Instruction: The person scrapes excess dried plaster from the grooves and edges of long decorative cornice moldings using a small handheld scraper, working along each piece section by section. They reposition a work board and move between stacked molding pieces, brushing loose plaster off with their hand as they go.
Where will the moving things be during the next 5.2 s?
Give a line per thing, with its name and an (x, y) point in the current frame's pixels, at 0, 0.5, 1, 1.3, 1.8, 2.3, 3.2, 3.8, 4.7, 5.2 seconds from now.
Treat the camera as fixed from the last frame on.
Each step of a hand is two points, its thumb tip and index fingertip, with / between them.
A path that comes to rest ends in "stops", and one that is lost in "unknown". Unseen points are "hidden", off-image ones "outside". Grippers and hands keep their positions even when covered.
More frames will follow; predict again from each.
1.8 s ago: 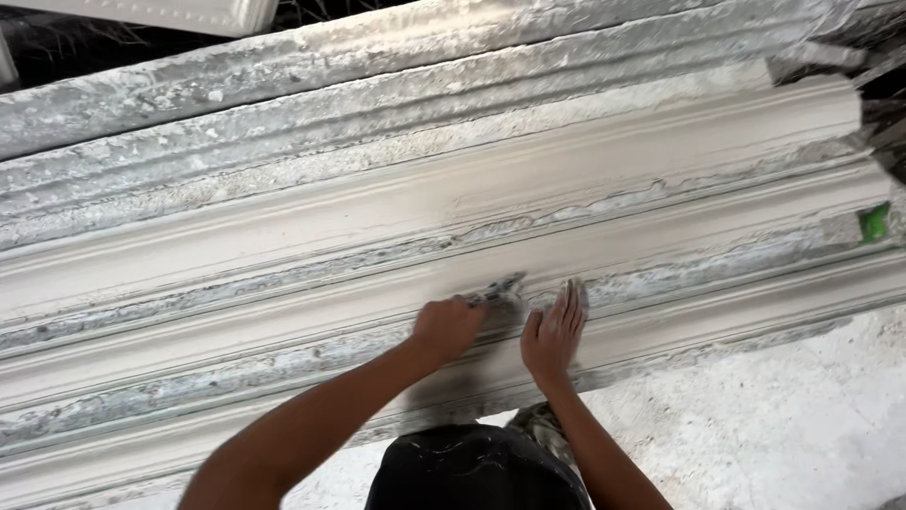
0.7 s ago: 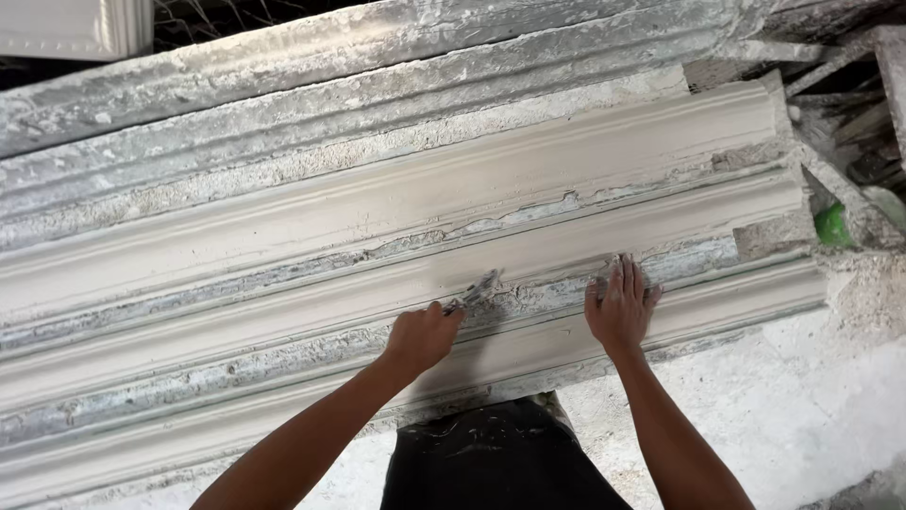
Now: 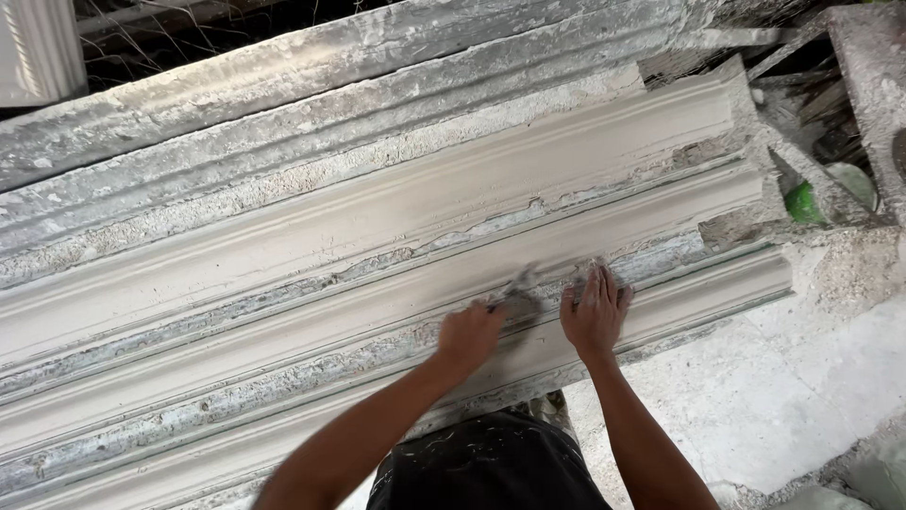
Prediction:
small plaster-covered metal scraper: (507, 290) (560, 272) (549, 275) (567, 270) (582, 262) (585, 267) (624, 252) (648, 253) (625, 243) (377, 474)
left hand: (493, 326)/(501, 312) (538, 305)/(543, 292) (550, 304)/(555, 287) (557, 301)/(563, 286) (561, 298)/(564, 288) (570, 297)/(575, 282) (617, 282)/(614, 279) (645, 282)/(647, 271) (608, 284)/(619, 256) (406, 486)/(382, 486)
right hand: (569, 286)/(594, 267) (673, 261)/(695, 237) (714, 225)/(739, 204) (714, 228)/(739, 206) (716, 227)/(743, 203) (714, 230)/(740, 206) (713, 230)/(738, 209) (722, 231)/(736, 214) (738, 221)/(757, 205) (436, 342)/(451, 339)

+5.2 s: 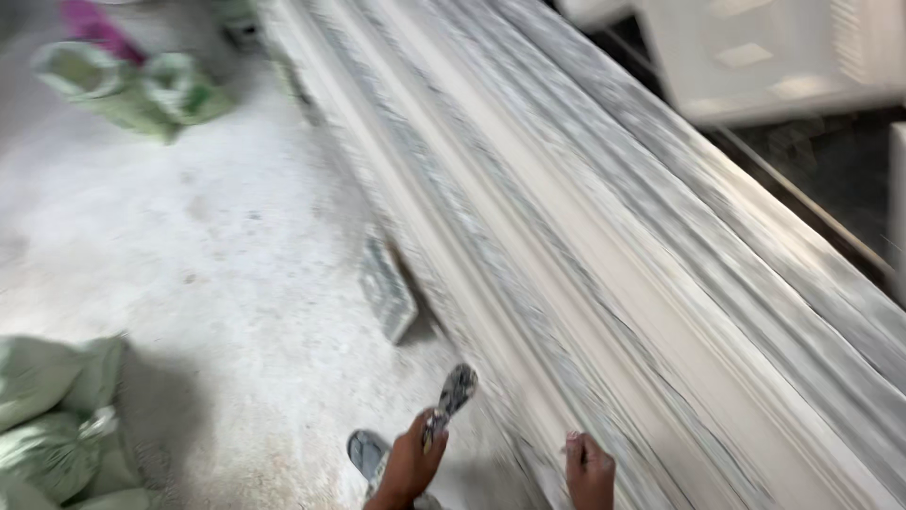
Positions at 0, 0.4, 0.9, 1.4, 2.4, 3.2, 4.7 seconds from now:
small plaster-covered metal scraper: (447, 401) (231, 342) (207, 240) (216, 137) (334, 55) (383, 36) outside
left hand: (444, 432)/(434, 408) (232, 365)/(228, 360) (201, 246)/(210, 252) (211, 138)/(212, 141) (328, 58)/(331, 60) (355, 10)/outside (384, 2)/(392, 10)
right hand: (569, 432)/(572, 446) (320, 332)/(319, 329) (261, 227)/(263, 232) (278, 128)/(283, 132) (342, 75)/(352, 84) (373, 43)/(390, 40) outside

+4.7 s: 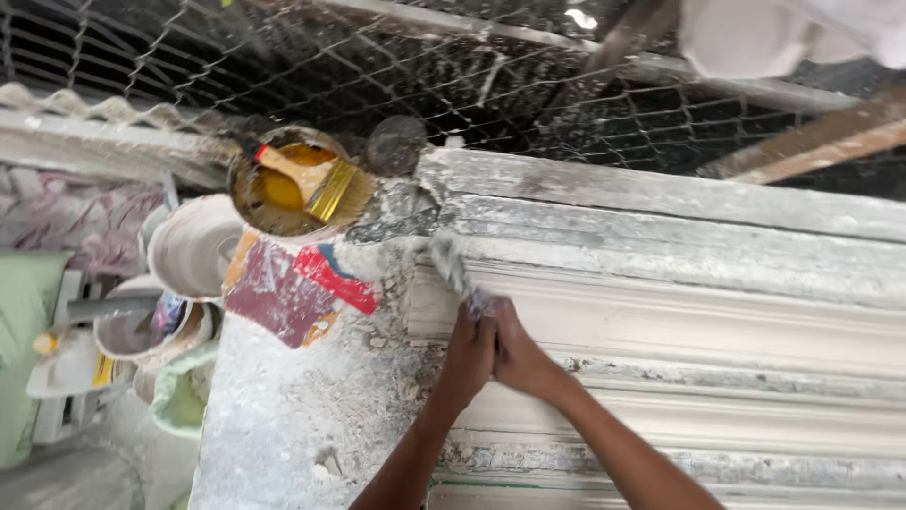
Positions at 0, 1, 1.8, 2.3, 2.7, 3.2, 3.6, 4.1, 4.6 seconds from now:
small plaster-covered metal scraper: (459, 278) (621, 286) (541, 272) (575, 286) (716, 304) (794, 314) (803, 301) outside (883, 294)
left hand: (489, 313)/(480, 296) (592, 277)/(606, 276) (498, 270)/(527, 252) (547, 283)/(574, 278) (688, 299)/(687, 299) (768, 308)/(769, 306) (779, 302)/(792, 292) (897, 304)/(899, 304) (887, 281)/(872, 276)
right hand: (484, 336)/(485, 294) (692, 375)/(710, 362) (764, 368)/(792, 349) (784, 385)/(805, 373) (811, 395)/(823, 376) (846, 396)/(862, 385) (861, 414)/(889, 394) outside outside

